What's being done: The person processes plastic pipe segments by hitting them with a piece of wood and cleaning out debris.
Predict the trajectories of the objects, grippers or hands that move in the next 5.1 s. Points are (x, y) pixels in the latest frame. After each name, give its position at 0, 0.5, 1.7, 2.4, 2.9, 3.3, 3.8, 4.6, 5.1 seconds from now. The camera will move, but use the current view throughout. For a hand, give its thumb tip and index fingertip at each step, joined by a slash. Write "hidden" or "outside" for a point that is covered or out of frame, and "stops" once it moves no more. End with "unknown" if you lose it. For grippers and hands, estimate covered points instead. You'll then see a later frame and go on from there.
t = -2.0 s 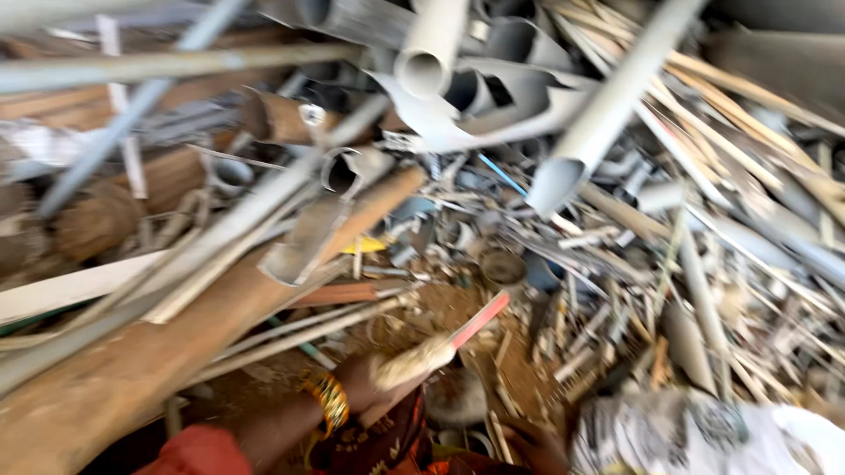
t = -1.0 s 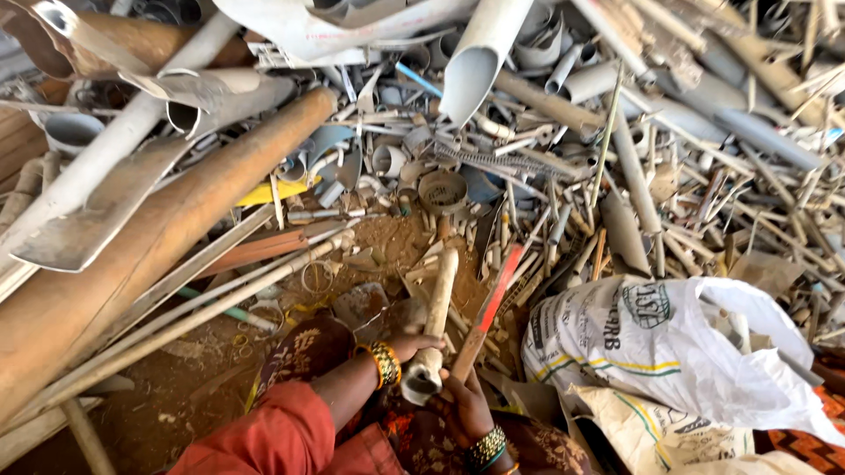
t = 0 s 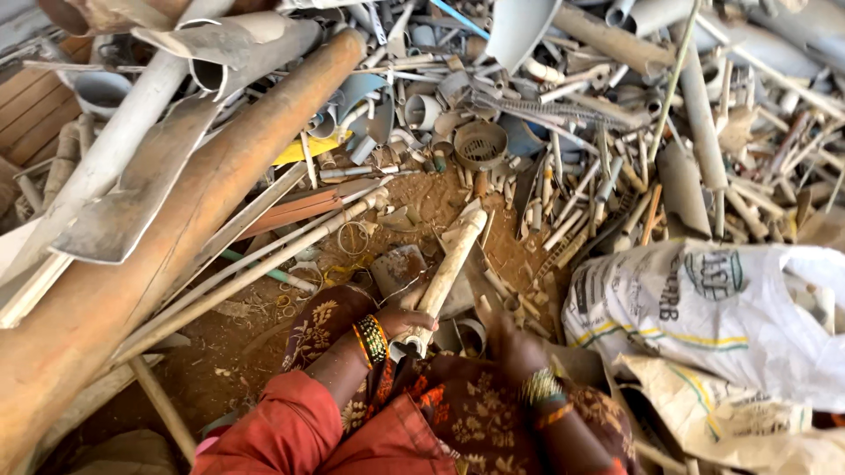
cream plastic pipe segment: (444, 278) (446, 291) (433, 294) (433, 294) (438, 269) (428, 275) (444, 288) (426, 282) (441, 287)
red-edged blade tool with wooden handle: (483, 288) (485, 278) (425, 306) (444, 308) (438, 304) (432, 300) (429, 296) hidden hidden
left hand: (434, 325)/(443, 293) (428, 338)/(429, 295) (415, 322)/(423, 331) (426, 332)/(433, 298) (429, 324)/(426, 297) (427, 321)/(433, 298) (429, 340)/(427, 290) (424, 329)/(425, 302) (419, 342)/(427, 294)
right hand: (492, 336)/(500, 309) (489, 331)/(501, 314) (462, 360)/(469, 340) (470, 344)/(472, 335) (465, 341)/(474, 320) (468, 345)/(475, 319) (471, 336)/(468, 317) (462, 348)/(461, 323) (468, 349)/(473, 325)

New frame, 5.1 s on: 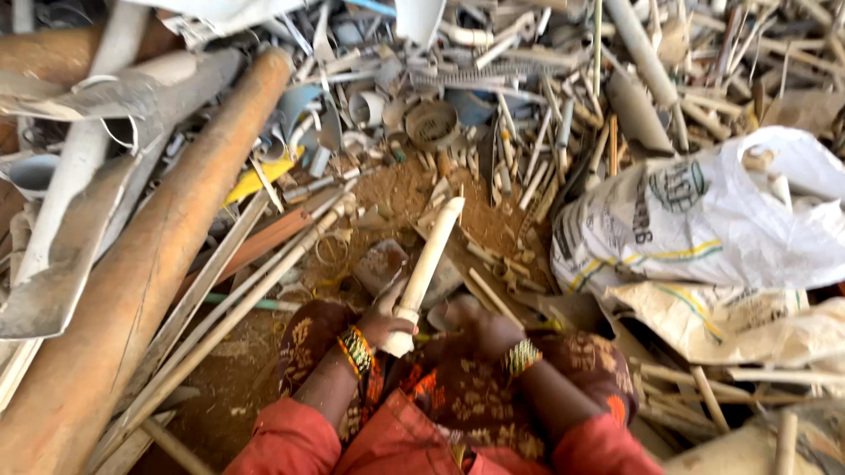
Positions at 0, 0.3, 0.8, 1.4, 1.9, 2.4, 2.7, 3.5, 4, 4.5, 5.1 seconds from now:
cream plastic pipe segment: (422, 274) (427, 279) (436, 277) (433, 283) (424, 274) (416, 265) (424, 271) (431, 290) (419, 283) (411, 269) (365, 253)
red-edged blade tool with wooden handle: hidden hidden hidden (481, 237) (440, 266) (399, 295) (434, 256) (474, 227) (486, 219) (459, 248) (455, 242)
left hand: (413, 334)/(411, 285) (415, 338)/(415, 287) (416, 334)/(412, 287) (417, 336)/(414, 290) (410, 322)/(421, 301) (399, 313)/(417, 283) (397, 313)/(423, 286) (406, 328)/(430, 297) (413, 319)/(421, 285) (409, 305)/(413, 298) (387, 273)/(397, 262)
right hand: (467, 327)/(467, 302) (462, 323)/(464, 302) (462, 322)/(463, 302) (487, 299)/(500, 278) (469, 307)/(469, 290) (454, 324)/(457, 306) (465, 305)/(470, 299) (479, 283)/(485, 274) (495, 277)/(504, 262) (475, 286)/(485, 279) (462, 310)/(474, 288)

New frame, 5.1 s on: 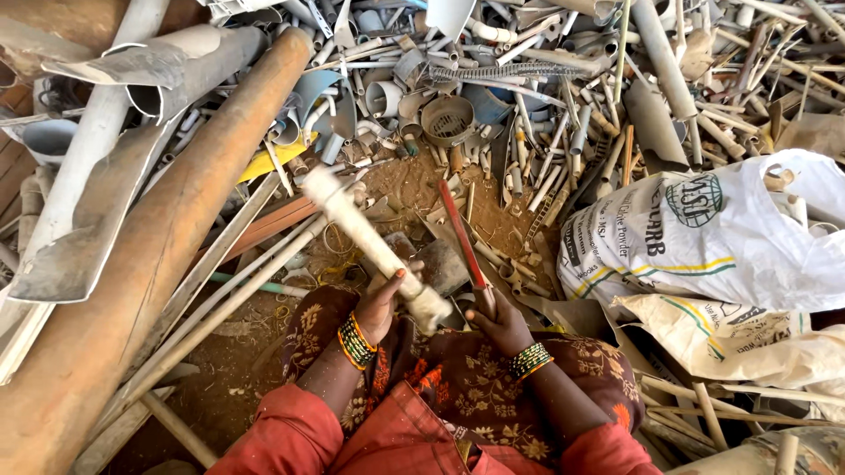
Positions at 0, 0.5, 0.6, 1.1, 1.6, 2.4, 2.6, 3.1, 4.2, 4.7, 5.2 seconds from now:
cream plastic pipe segment: (378, 251) (378, 282) (382, 285) (403, 294) (449, 299) (415, 318) (413, 326) (411, 343) (419, 337) stops
red-edged blade tool with wooden handle: (466, 247) (493, 238) (493, 240) (546, 228) (589, 217) (464, 243) (455, 253) (447, 256) (472, 274) (453, 257) (452, 246)
left hand: (399, 273)/(408, 262) (409, 286)/(420, 273) (412, 289)/(422, 274) (427, 292)/(433, 287) (437, 300)/(437, 275) (426, 304)/(428, 277) (426, 307)/(433, 282) (430, 316)/(435, 288) (434, 321)/(431, 289) (435, 326)/(433, 287) (433, 329)/(428, 289)
right hand: (469, 315)/(481, 294) (468, 310)/(485, 288) (471, 313)/(485, 291) (503, 282)/(521, 266) (530, 270)/(553, 249) (486, 294)/(492, 262) (479, 293)/(476, 260) (479, 301)/(475, 274) (484, 300)/(478, 276) (477, 300)/(469, 269) (477, 296)/(476, 260)

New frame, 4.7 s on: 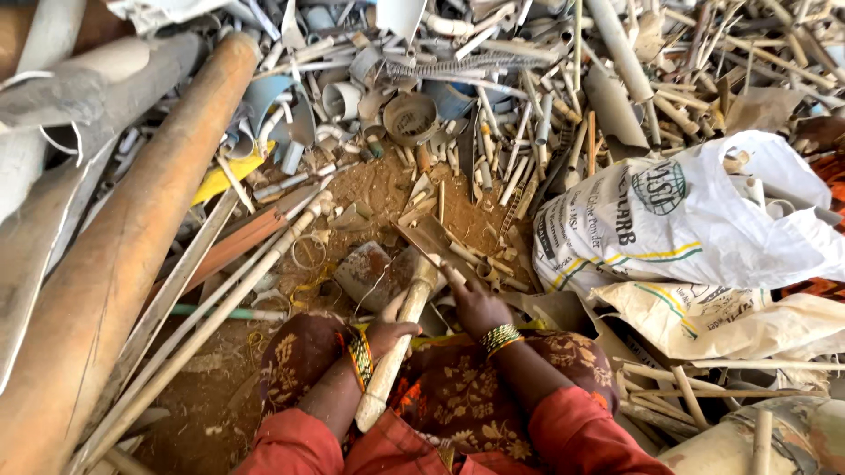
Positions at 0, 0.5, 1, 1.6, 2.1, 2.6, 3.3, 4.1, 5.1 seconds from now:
cream plastic pipe segment: (400, 342) (399, 339) (399, 329) (390, 332) (379, 346) (386, 329) (383, 331) (391, 330) (393, 321)
red-edged blade tool with wooden handle: (429, 255) (427, 244) (416, 264) (407, 262) (405, 252) (398, 256) (413, 265) (407, 262) (419, 250)
left hand: (417, 328)/(411, 287) (415, 332)/(406, 290) (414, 330)/(413, 288) (404, 333)/(401, 295) (394, 338)/(391, 306) (395, 318)/(397, 300) (400, 320)/(394, 287) (408, 321)/(402, 285) (411, 312)/(391, 280)
right hand: (458, 296)/(446, 266) (457, 292)/(453, 256) (441, 297)/(434, 265) (435, 295)/(425, 262) (427, 295)/(425, 260) (433, 287)/(418, 262) (435, 298)/(411, 270) (446, 300)/(429, 267) (443, 303)/(431, 261)

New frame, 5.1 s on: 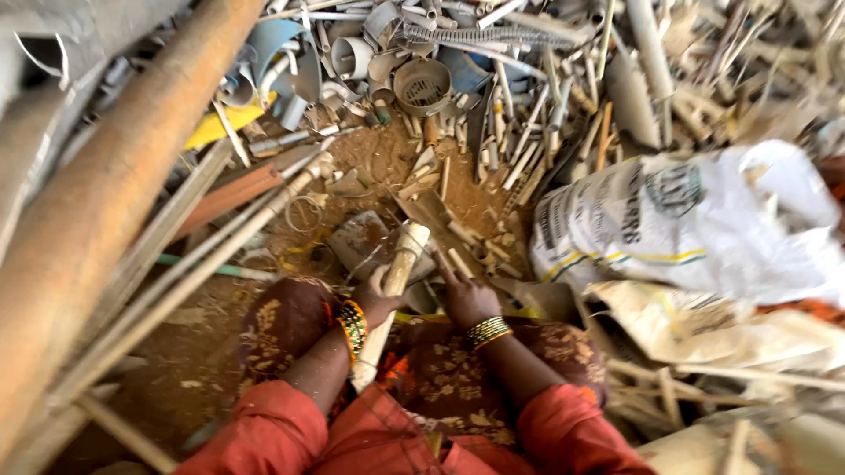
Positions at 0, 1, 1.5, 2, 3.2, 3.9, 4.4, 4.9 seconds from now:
red-edged blade tool with wooden handle: (425, 237) (418, 248) (415, 247) (413, 248) (449, 224) (411, 241) (415, 242) (434, 234)
left hand: (407, 299)/(390, 264) (411, 310)/(402, 271) (410, 309)/(404, 268) (410, 309)/(405, 269) (407, 301)/(400, 270) (407, 294)/(401, 258) (396, 289)/(406, 273) (410, 295)/(411, 269)
right hand: (442, 294)/(436, 251) (443, 291)/(432, 250) (441, 289)/(431, 248) (441, 290)/(429, 250) (460, 261)/(463, 233) (436, 292)/(429, 250) (440, 290)/(433, 250) (452, 271)/(443, 239)

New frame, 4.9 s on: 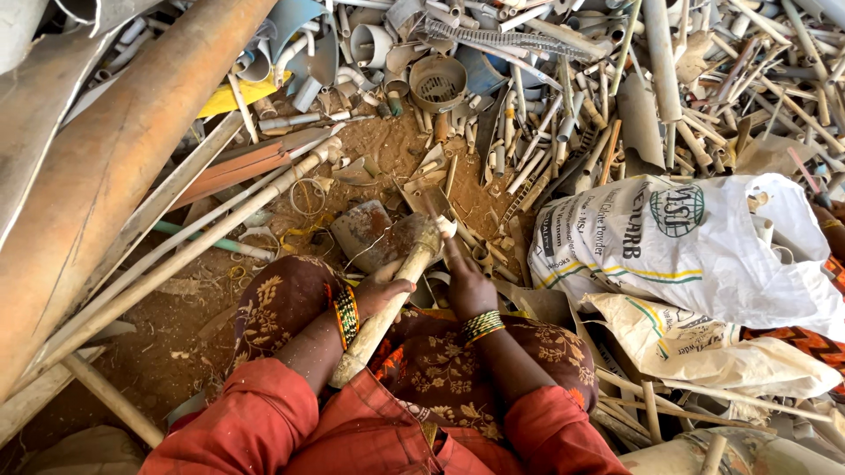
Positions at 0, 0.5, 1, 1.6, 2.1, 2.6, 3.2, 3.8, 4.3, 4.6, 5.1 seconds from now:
cream plastic pipe segment: (392, 301) (390, 303) (385, 296) (377, 296) (394, 322) (417, 276) (411, 270) (410, 267) (406, 249) (404, 243) (402, 236)
red-edged blade tool with wooden handle: (440, 227) (425, 230) (392, 252) (385, 263) (474, 249) (510, 216) (444, 225) (391, 275) (388, 270) (386, 266) hidden
left hand: (413, 286)/(415, 260) (406, 279)/(416, 268) (405, 283)/(410, 256) (393, 287)/(398, 273) (411, 320)/(426, 289) (403, 319)/(405, 285) (397, 311)/(399, 279) (395, 307)/(404, 280) (389, 299)/(398, 274) (392, 289)/(398, 265) (393, 294)/(395, 259)
right hand: (456, 265)/(449, 232) (449, 271)/(444, 237) (437, 288)/(418, 264) (431, 293)/(409, 271) (458, 260)/(464, 244) (506, 243)/(512, 228) (459, 274)/(454, 257) (428, 303)/(407, 285) (437, 277)/(431, 258) (428, 298)/(407, 269) (435, 287)/(422, 258)

